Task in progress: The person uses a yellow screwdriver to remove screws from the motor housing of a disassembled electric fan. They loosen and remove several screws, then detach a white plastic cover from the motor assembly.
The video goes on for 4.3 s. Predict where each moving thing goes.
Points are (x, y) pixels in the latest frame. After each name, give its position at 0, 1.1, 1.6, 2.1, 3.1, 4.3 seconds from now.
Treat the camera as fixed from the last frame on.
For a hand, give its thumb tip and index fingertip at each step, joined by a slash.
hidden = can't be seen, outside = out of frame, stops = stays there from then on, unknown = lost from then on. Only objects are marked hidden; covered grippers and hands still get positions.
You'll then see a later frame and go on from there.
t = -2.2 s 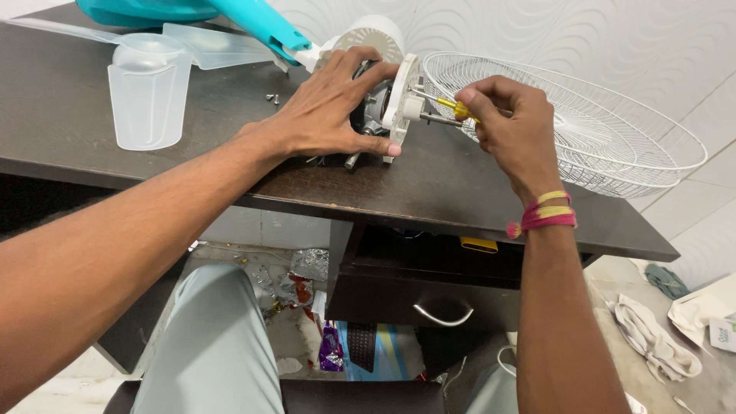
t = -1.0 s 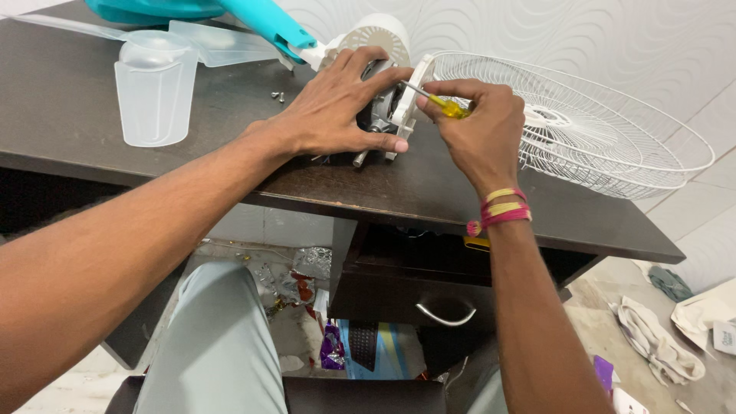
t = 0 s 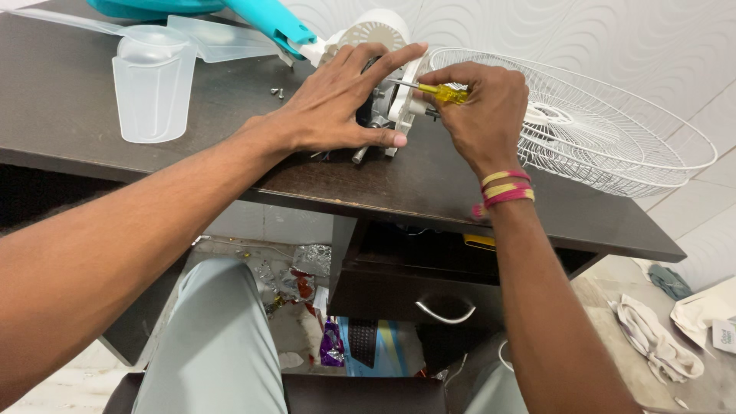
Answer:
yellow screwdriver: (437, 92) (429, 92) (477, 80) (485, 63) (438, 75) (428, 121)
white plastic motor cover plate: (407, 98) (407, 99) (414, 96) (422, 96) (416, 117) (435, 101)
left hand: (402, 152)/(417, 50) (403, 152)/(418, 52) (406, 146)/(419, 45) (403, 93)/(398, 47) (321, 37)/(332, 26) (316, 76)/(312, 32)
right hand: (417, 87)/(427, 78) (421, 88)/(431, 90) (462, 63)/(461, 79) (461, 50)/(445, 58) (413, 57)/(411, 64) (399, 134)/(455, 50)

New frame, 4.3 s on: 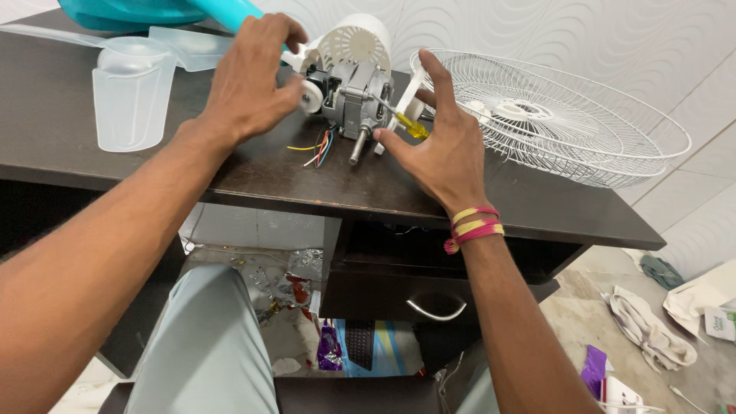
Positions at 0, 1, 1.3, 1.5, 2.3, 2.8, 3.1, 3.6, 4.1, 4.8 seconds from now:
yellow screwdriver: (407, 123) (424, 142) (419, 130) (446, 139) (521, 150) (395, 135) (399, 133) (428, 134) (431, 126) (428, 117)
white plastic motor cover plate: (403, 103) (405, 121) (408, 115) (423, 131) (456, 152) (486, 166) stops
metal fan motor: (353, 99) (359, 101) (360, 100) (360, 101) (356, 109) (351, 109) (356, 113) (368, 110) stops
left hand: (296, 84)/(291, 42) (353, 120)/(345, 60) (353, 118)/(345, 61) (356, 118)/(349, 59) (309, 29)/(312, 53) (323, 48)/(335, 64) (335, 62)/(332, 66) (361, 142)/(359, 70) (366, 160)/(369, 65) (373, 142)/(356, 79)
right hand: (380, 137)/(429, 54) (381, 154)/(443, 83) (384, 148)/(449, 79) (397, 161)/(466, 99) (483, 161)/(497, 161) (348, 147)/(390, 114) (360, 148)/(387, 131) (404, 139)/(416, 110) (435, 135)/(440, 130) (434, 125)/(435, 122)

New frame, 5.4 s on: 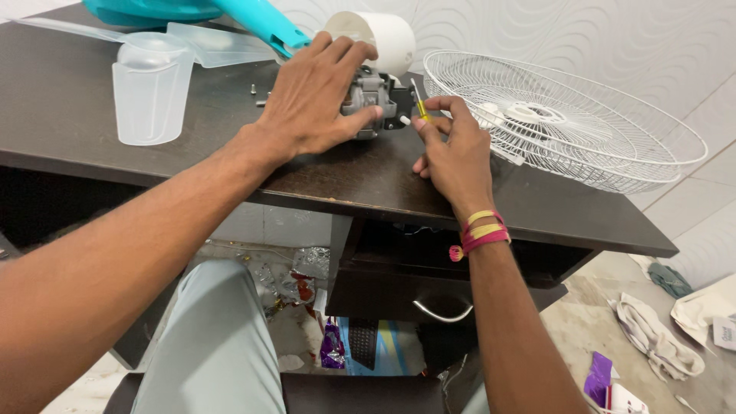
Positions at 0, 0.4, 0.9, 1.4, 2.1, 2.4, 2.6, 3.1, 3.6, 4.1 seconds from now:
yellow screwdriver: (422, 109) (435, 123) (433, 114) (470, 125) (469, 126) (466, 125) (466, 123) (451, 133) (443, 119) (456, 121)
left hand: (379, 113)/(365, 58) (358, 97)/(350, 61) (371, 105)/(358, 61) (388, 98)/(385, 74) (391, 101)/(390, 76) (391, 99)/(388, 75) (392, 99)/(389, 76) (388, 95)/(388, 72) stops
right hand: (417, 121)/(427, 109) (421, 124)/(424, 112) (435, 115)/(438, 106) (453, 109)/(455, 109) (453, 109)/(454, 116) (454, 110)/(452, 117) (452, 107)/(452, 115) (454, 141)/(437, 122) (452, 108)/(462, 130) (457, 127)/(450, 115)

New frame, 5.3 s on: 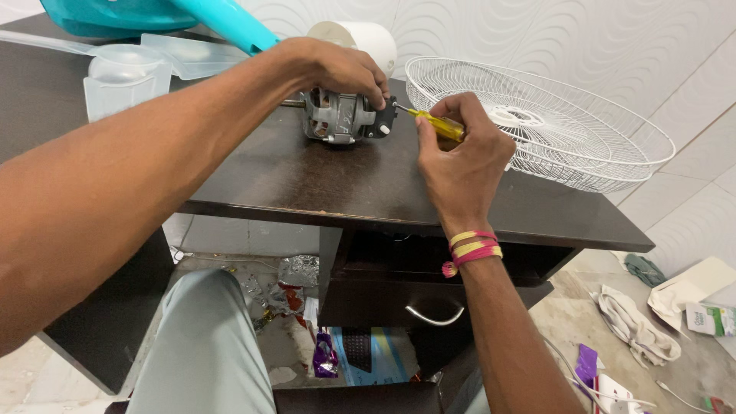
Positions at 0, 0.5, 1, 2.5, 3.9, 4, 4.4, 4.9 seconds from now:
left hand: (379, 107)/(382, 103) (378, 103)/(376, 97) (374, 104)/(377, 94) (374, 104)/(384, 89) (370, 101)/(375, 88) (368, 101)/(370, 89) stops

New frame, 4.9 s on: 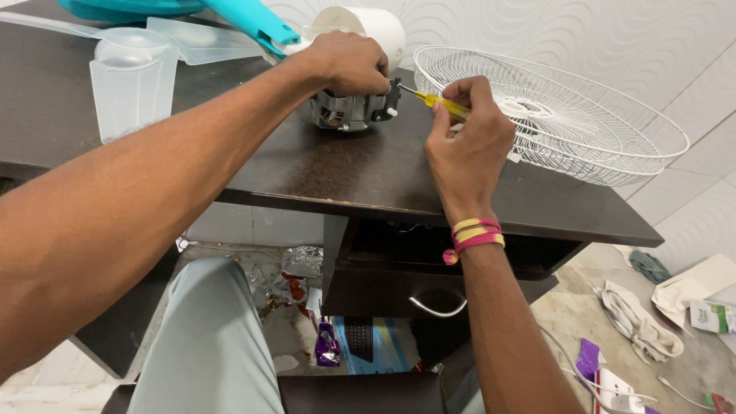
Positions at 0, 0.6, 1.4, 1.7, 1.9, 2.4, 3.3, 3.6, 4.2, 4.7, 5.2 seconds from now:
yellow screwdriver: (442, 105) (438, 105) (439, 121) (441, 117) (438, 118) (445, 114) (421, 126) (421, 130) (418, 129) (415, 136) (416, 136)
left hand: (376, 90)/(378, 80) (382, 114)/(379, 80) (371, 126)/(381, 84) (373, 126)/(380, 84) (371, 124)/(380, 84) (382, 88)/(377, 74) (379, 87)/(361, 72) (380, 87)/(362, 71) (380, 90)/(359, 73) (386, 91)/(368, 73) (381, 91)/(367, 72)
right hand: (438, 101)/(448, 96) (450, 96)/(453, 105) (433, 103)/(443, 94) (432, 106)/(445, 98) (422, 117)/(429, 108) (441, 104)/(449, 107) (427, 119)/(423, 125) (427, 121)/(422, 131) (412, 126)/(413, 120) (411, 121)/(417, 129) (420, 141)/(417, 132)

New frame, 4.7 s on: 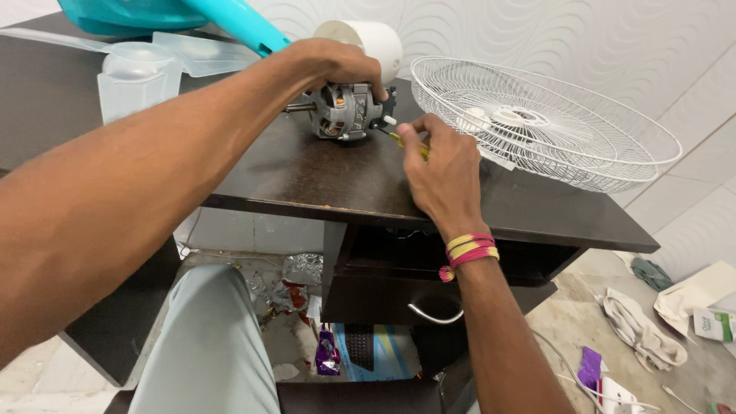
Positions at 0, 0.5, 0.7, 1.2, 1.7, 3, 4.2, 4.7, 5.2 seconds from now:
yellow screwdriver: (407, 143) (408, 142) (407, 144) (412, 137) (409, 143) (403, 131) (383, 109) (380, 119) (385, 119)
metal fan motor: (346, 110) (338, 109) (342, 111) (342, 112) (342, 111) (343, 112) (329, 99) stops
left hand: (379, 100)/(361, 83) (375, 100)/(361, 82) (375, 100)/(354, 81) (365, 103)/(351, 100) (365, 106)/(350, 91) (367, 103)/(351, 90) (352, 86)/(331, 71) (346, 88)/(332, 74) (346, 81)/(327, 62)
right hand: (403, 128)/(409, 136) (412, 147)/(409, 139) (395, 142)/(415, 126) (407, 131)/(414, 129) (395, 138)/(417, 134) (415, 116)/(419, 121) (389, 89)/(394, 86) (391, 108)/(398, 106) (390, 121)/(393, 114)

